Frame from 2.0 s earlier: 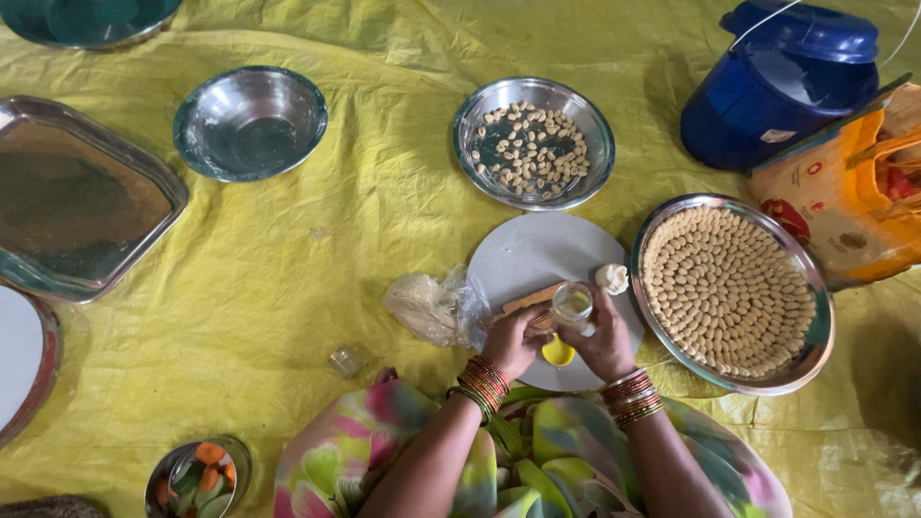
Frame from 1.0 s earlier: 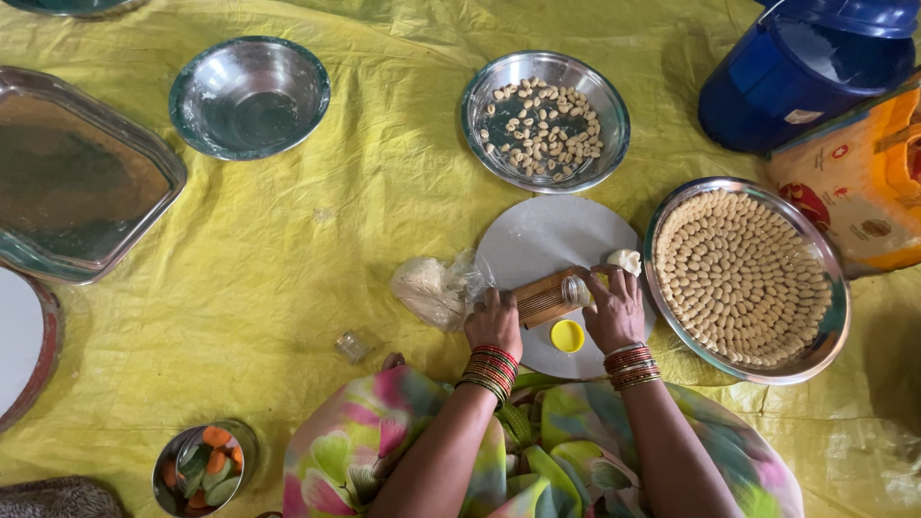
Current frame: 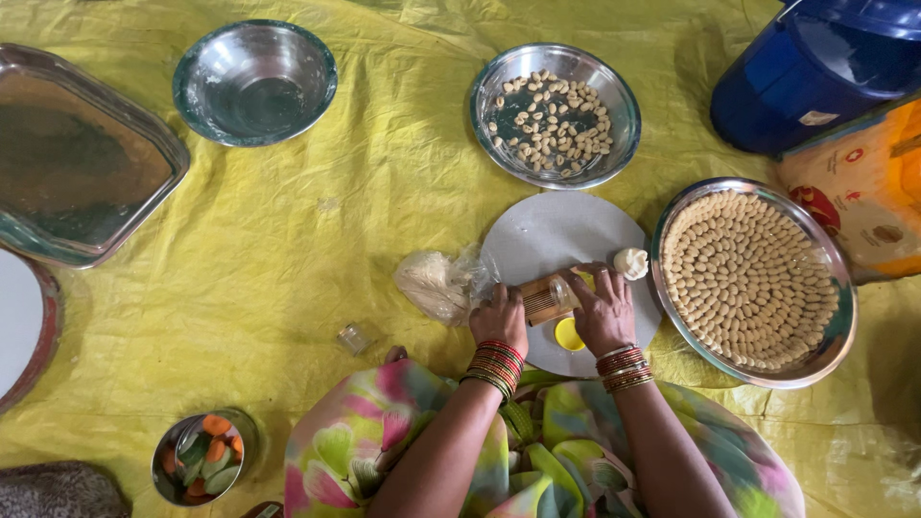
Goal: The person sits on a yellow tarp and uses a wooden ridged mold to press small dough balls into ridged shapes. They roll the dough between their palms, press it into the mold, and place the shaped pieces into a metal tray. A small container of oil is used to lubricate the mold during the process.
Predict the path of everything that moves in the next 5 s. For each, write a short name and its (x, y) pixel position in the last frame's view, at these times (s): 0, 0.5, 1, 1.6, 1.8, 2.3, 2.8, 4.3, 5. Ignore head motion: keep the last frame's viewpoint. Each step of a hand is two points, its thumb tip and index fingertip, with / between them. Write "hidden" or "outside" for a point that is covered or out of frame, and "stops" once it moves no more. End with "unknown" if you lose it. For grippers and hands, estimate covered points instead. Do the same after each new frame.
small clear oil jar: (568, 291) (577, 288) (582, 285) (609, 283) (619, 284) (863, 409) (828, 370) (605, 355) (893, 497)
yellow jar lid: (570, 334) (570, 334) (570, 334) (570, 334) (570, 334) (570, 334) (573, 343) (613, 347) (914, 500)
left hand: (513, 318)/(509, 294) (515, 314)/(510, 294) (515, 318)/(510, 295) (520, 311)/(512, 285) (540, 322)/(533, 276) (538, 324)/(540, 284) (569, 356)/(581, 342) (632, 376)/(631, 340) (523, 301)/(518, 293)
right hand: (585, 306)/(566, 269) (592, 305)/(576, 264) (593, 304)/(582, 261) (592, 305)/(614, 262) (594, 304)/(610, 263) (811, 405)/(870, 399) (789, 381)/(828, 349) (596, 363)/(594, 331) (836, 464)/outside

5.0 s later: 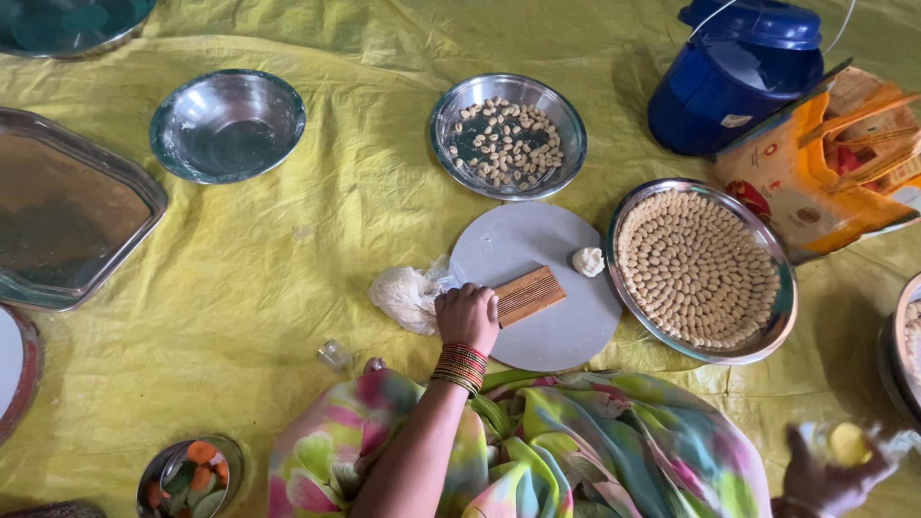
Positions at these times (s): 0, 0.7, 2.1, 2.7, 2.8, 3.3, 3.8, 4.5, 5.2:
small clear oil jar: (832, 443) (795, 484) stops
yellow jar lid: (849, 443) (823, 490) stops
left hand: (495, 300)/(491, 294) (485, 320)/(482, 311) (486, 325)/(481, 313) (486, 328)/(477, 306) (485, 326)/(478, 303) (473, 315)/(476, 308) (468, 317)/(473, 311) (471, 313)/(471, 313) (475, 328)/(472, 314)
right hand: (787, 424)/(864, 436) (607, 349)/(622, 307) (518, 331)/(512, 295) (537, 306)/(552, 268) (543, 303)/(559, 267) (488, 357)/(477, 319) (504, 353)/(499, 329) (490, 346)/(493, 307) (519, 308)/(530, 275)

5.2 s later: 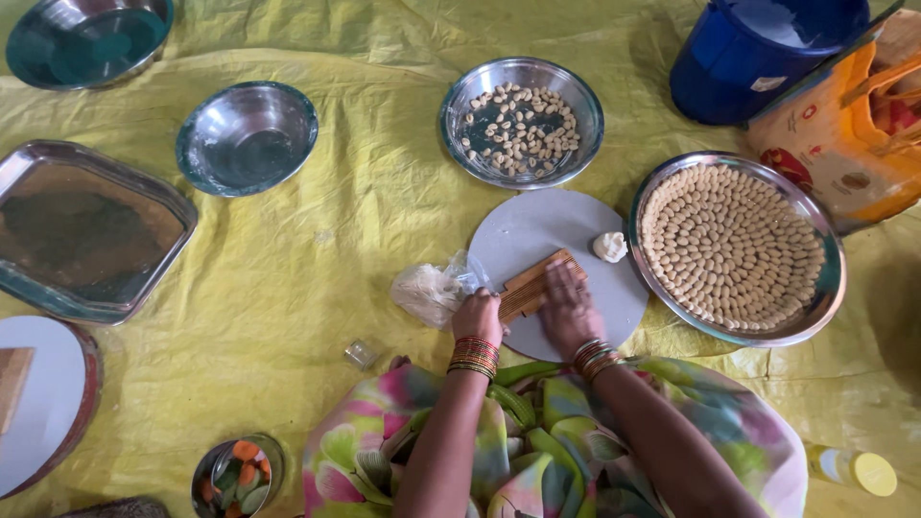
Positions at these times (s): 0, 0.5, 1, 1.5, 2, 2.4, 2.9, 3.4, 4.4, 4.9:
lump of dough: (610, 246) (610, 246) (610, 252) (609, 253) (520, 296) (533, 294) (536, 311) (529, 317) (505, 309) hidden
left hand: (499, 322)/(496, 309) (492, 318)/(490, 311) (493, 327)/(492, 310) (521, 313)/(497, 281) (499, 283)/(512, 276) (518, 278)/(529, 269) (537, 289)/(552, 306) (542, 300)/(540, 311) (499, 289)/(507, 299) (507, 329)/(494, 298)
right hand: (543, 300)/(553, 266) (551, 357)/(516, 312) (616, 269)/(615, 251) (606, 251)/(608, 240) (561, 293)/(560, 279) (546, 301)/(541, 279) (548, 308)/(545, 291) (550, 299)/(543, 290) (595, 268)/(591, 268) (593, 268)/(588, 268)

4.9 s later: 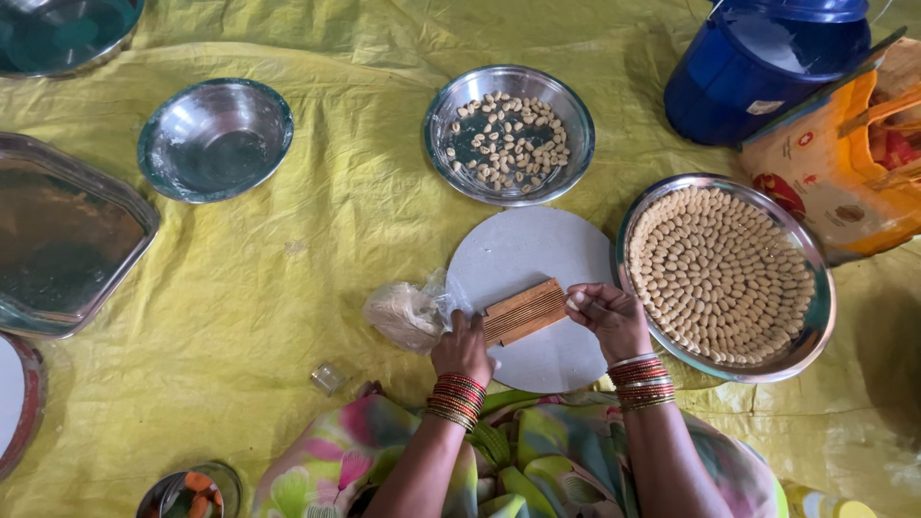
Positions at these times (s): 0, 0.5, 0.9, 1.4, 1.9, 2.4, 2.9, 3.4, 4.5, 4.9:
small dough piece: (573, 302) (572, 303) (569, 302) (568, 300) hidden hidden hidden (535, 311) (557, 303) (556, 302)
left hand: (488, 356)/(475, 321) (477, 345)/(480, 317) (468, 340)/(473, 311) (473, 344)/(476, 320) (473, 345)/(476, 316) (478, 340)/(479, 325) stops
right hand: (582, 294)/(577, 293) (574, 299)/(569, 297) (574, 302)/(564, 294) (569, 297)/(567, 306) (576, 296)/(574, 297) (523, 322)/(522, 312) (519, 320)/(522, 309) (534, 310)/(540, 302) (567, 304)/(568, 300) (552, 306)/(565, 291)

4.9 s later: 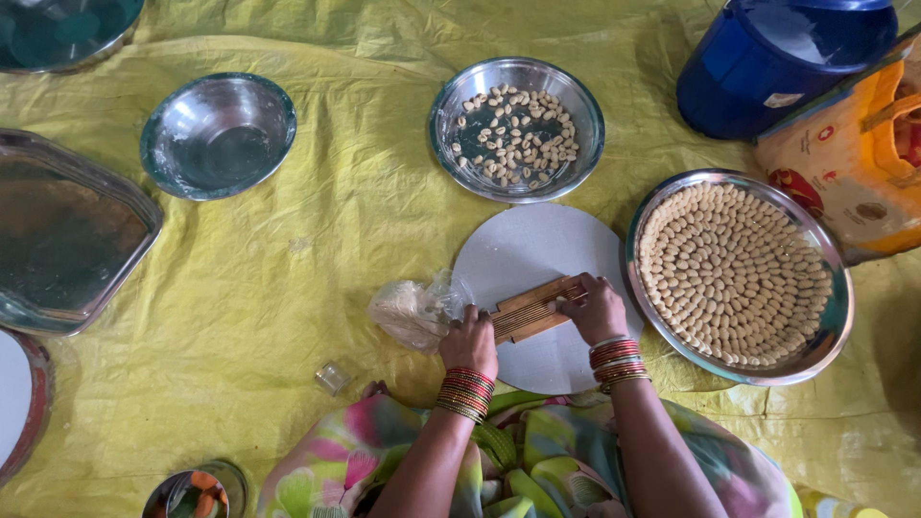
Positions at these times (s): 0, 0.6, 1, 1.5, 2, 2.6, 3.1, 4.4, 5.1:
lump of dough: hidden hidden hidden hidden (506, 336) (508, 345) (514, 347) (478, 338) (490, 326)
left hand: (482, 340)/(480, 321) (481, 345)/(480, 322) (480, 344)/(479, 324) (490, 340)/(487, 325) (502, 295)/(515, 301) (503, 299)/(532, 312) (518, 314)/(534, 329) (475, 309)/(480, 319) (515, 325)/(511, 312)
right hand: (556, 306)/(569, 290) (566, 303)/(567, 289) (577, 294)/(561, 292) (566, 303)/(561, 300) (537, 312)/(529, 288) (520, 344)/(511, 316) (535, 331)/(526, 318) (581, 287)/(580, 284) (576, 282)/(571, 282)

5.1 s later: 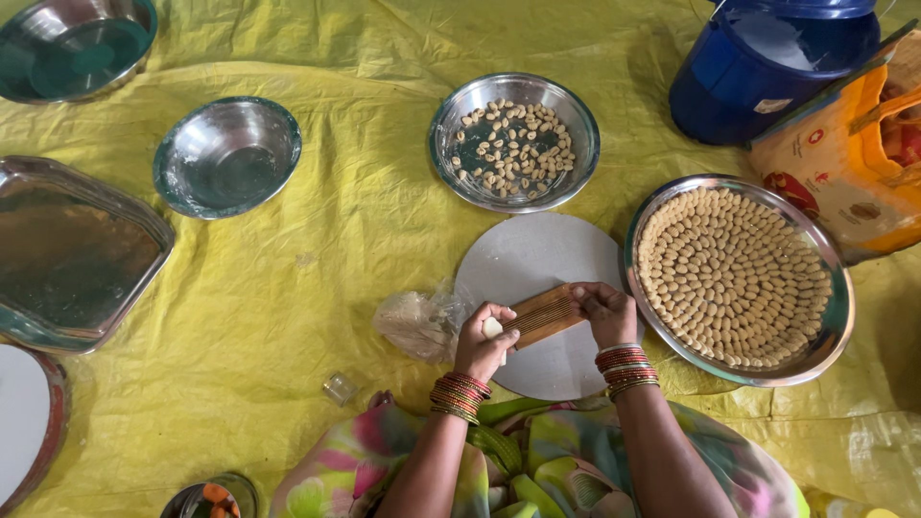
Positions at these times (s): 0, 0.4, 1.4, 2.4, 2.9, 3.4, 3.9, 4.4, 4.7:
small dough piece: (578, 294) (575, 297) (583, 295) hidden hidden hidden (543, 321) (551, 316) (556, 313)
left hand: (518, 332)/(513, 319) (508, 352)/(491, 322) (486, 352)/(483, 333) stops
right hand: (577, 288)/(572, 288) (577, 292)/(575, 295) (580, 293)/(580, 287) (541, 317)/(542, 309) (523, 328)/(526, 316) (531, 325)/(537, 315) (542, 320)/(548, 313) (551, 316)/(557, 308) (558, 315)/(565, 307)

